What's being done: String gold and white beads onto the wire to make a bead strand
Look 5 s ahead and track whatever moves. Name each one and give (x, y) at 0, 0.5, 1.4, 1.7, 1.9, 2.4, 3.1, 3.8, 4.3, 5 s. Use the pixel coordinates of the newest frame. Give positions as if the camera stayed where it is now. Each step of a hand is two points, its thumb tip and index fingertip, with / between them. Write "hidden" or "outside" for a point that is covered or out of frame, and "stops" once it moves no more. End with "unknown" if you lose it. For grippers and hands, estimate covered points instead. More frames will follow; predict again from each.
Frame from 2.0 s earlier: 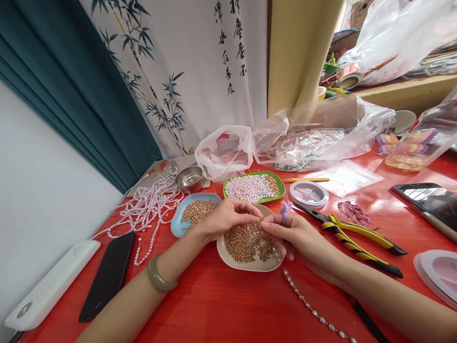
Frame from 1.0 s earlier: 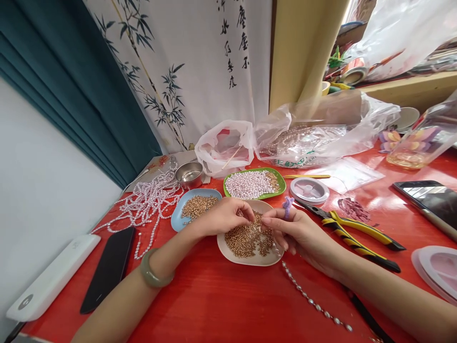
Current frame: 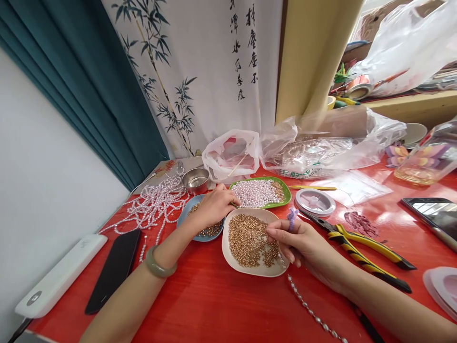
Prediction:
white and gold bead strand: (299, 296) (306, 305) stops
left hand: (235, 207)/(243, 209) (258, 210)/(260, 207) (268, 224)/(267, 220) (266, 223)/(267, 218) (266, 223)/(267, 219) (269, 226)/(266, 221) (270, 224)/(270, 225) (270, 246)/(267, 244) (267, 218)/(267, 218) (268, 222)/(269, 220)
right hand: (267, 228)/(268, 236) (268, 227)/(273, 239) (272, 228)/(278, 238) (272, 229)/(277, 239) (271, 228)/(276, 237) (271, 228)/(277, 238) (269, 226)/(268, 231) (269, 229)/(271, 237) stops

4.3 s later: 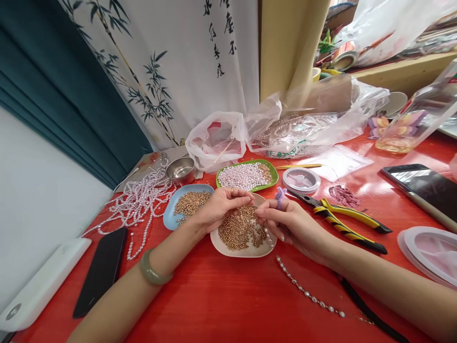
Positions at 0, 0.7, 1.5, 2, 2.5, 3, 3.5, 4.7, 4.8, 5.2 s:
white and gold bead strand: (293, 280) (293, 280) (292, 279) (286, 273) (286, 273) (292, 280) stops
left hand: (253, 200)/(254, 200) (254, 204)/(255, 202) (249, 199)/(255, 190) (222, 192)/(231, 195) (223, 193)/(230, 194) (242, 193)/(243, 191) (250, 202)/(252, 199) (253, 205)/(258, 206) (253, 205)/(258, 205) (255, 209)/(256, 208)

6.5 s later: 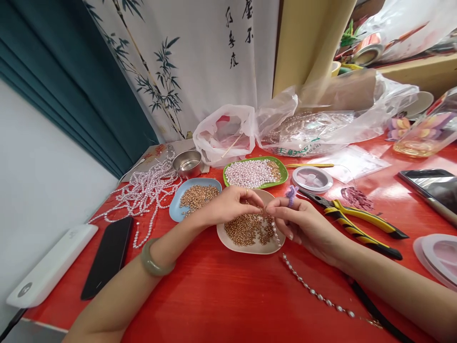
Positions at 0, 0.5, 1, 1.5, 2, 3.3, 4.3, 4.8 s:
white and gold bead strand: (294, 272) (294, 272) (295, 275) (295, 275) (294, 274) (297, 275) (293, 263) (265, 212)
left hand: (263, 211)/(267, 211) (258, 219)/(259, 222) (265, 201)/(264, 203) (263, 200)/(264, 201) (265, 199)/(264, 200) (267, 202)/(263, 203) (287, 215)/(288, 221) (244, 169)/(246, 168)
right hand: (268, 209)/(270, 214) (267, 208)/(271, 215) (265, 208)/(272, 218) (265, 209)/(274, 220) (266, 210)/(271, 219) (264, 210)/(270, 219) (284, 179)/(286, 188) (285, 209)/(264, 218)

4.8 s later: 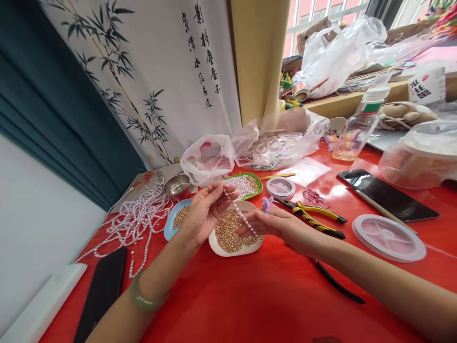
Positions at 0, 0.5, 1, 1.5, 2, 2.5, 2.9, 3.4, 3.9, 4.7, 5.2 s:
white and gold bead strand: (242, 216) (249, 224) (234, 210) (232, 212) (231, 230) (241, 225) (244, 232) (252, 232) (255, 232) (248, 219) (242, 224)
left hand: (223, 186)/(225, 185) (223, 192)/(224, 190) (207, 182)/(208, 181) (211, 179)/(210, 175) (230, 192)/(227, 185) (262, 224)/(265, 218) (259, 221)/(262, 219) (261, 222)/(261, 218) (262, 223)/(262, 220) (253, 217)/(257, 217) (252, 217)/(257, 217)
right hand: (255, 211)/(242, 221) (257, 225)/(250, 225) (257, 233)/(253, 232) (254, 227)/(255, 236) (255, 223)/(256, 232) (259, 220)/(261, 235) (260, 220)/(260, 233) (264, 221)/(263, 233) (266, 224)/(263, 233) (265, 218)/(261, 230) (263, 219)/(261, 227)

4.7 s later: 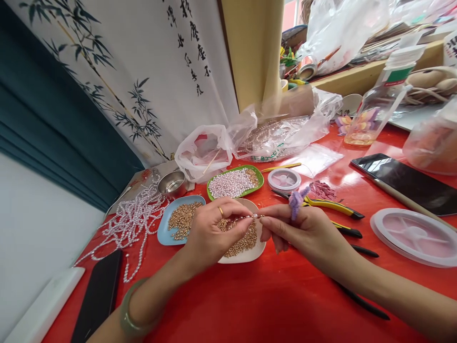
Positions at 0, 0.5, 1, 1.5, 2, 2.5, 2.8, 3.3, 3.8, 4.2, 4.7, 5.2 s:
white and gold bead strand: (243, 221) (235, 227) (241, 231) (248, 226) (250, 219) (242, 223) (239, 231) (236, 243) (237, 198) (227, 195) (220, 201) (210, 198)
left hand: (248, 218)/(252, 219) (246, 218)/(253, 219) (247, 219)/(257, 214) (248, 220)/(255, 217) (253, 223)/(257, 209) (238, 198)/(229, 176) (242, 201)/(207, 156) (250, 209)/(244, 206) (209, 161)/(205, 164) (193, 158)/(190, 161) (189, 160)/(182, 164) (179, 158)/(174, 161)
right hand: (262, 219)/(258, 233) (261, 220)/(258, 229) (259, 219)/(256, 230) (260, 220)/(257, 227) (258, 221)/(256, 230) (254, 190)/(246, 194) (227, 190)/(222, 195) (231, 179)/(237, 195) (249, 209)/(228, 220) (244, 224)/(233, 222) (247, 230)/(240, 215) (252, 228)/(245, 227)

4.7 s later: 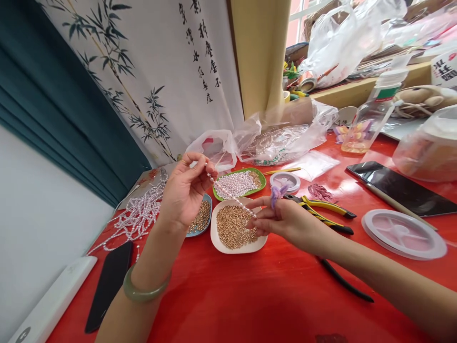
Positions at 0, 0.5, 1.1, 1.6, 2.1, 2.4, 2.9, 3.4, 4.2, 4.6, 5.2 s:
white and gold bead strand: (231, 195) (223, 192) (229, 196) (234, 203) (234, 208) (219, 207) (233, 207) (234, 207) (197, 201) (194, 204) (199, 205)
left hand: (207, 159)/(202, 162) (198, 158)/(194, 159) (202, 162)/(200, 164) (204, 169)/(197, 170) (202, 169)/(191, 171) (200, 162)/(198, 162) (238, 174)/(240, 179) (240, 176)/(242, 177) (174, 159)/(163, 164) (172, 158)/(160, 164) (168, 158)/(160, 166)
right hand: (253, 223)/(246, 210) (258, 219)/(252, 218) (257, 215)/(255, 227) (261, 218)/(261, 228) (258, 223)/(259, 233) (250, 225)/(245, 228) (252, 177)/(237, 176) (231, 157)/(234, 169) (218, 227)/(213, 224) (211, 232)/(211, 232) (216, 227)/(220, 244)

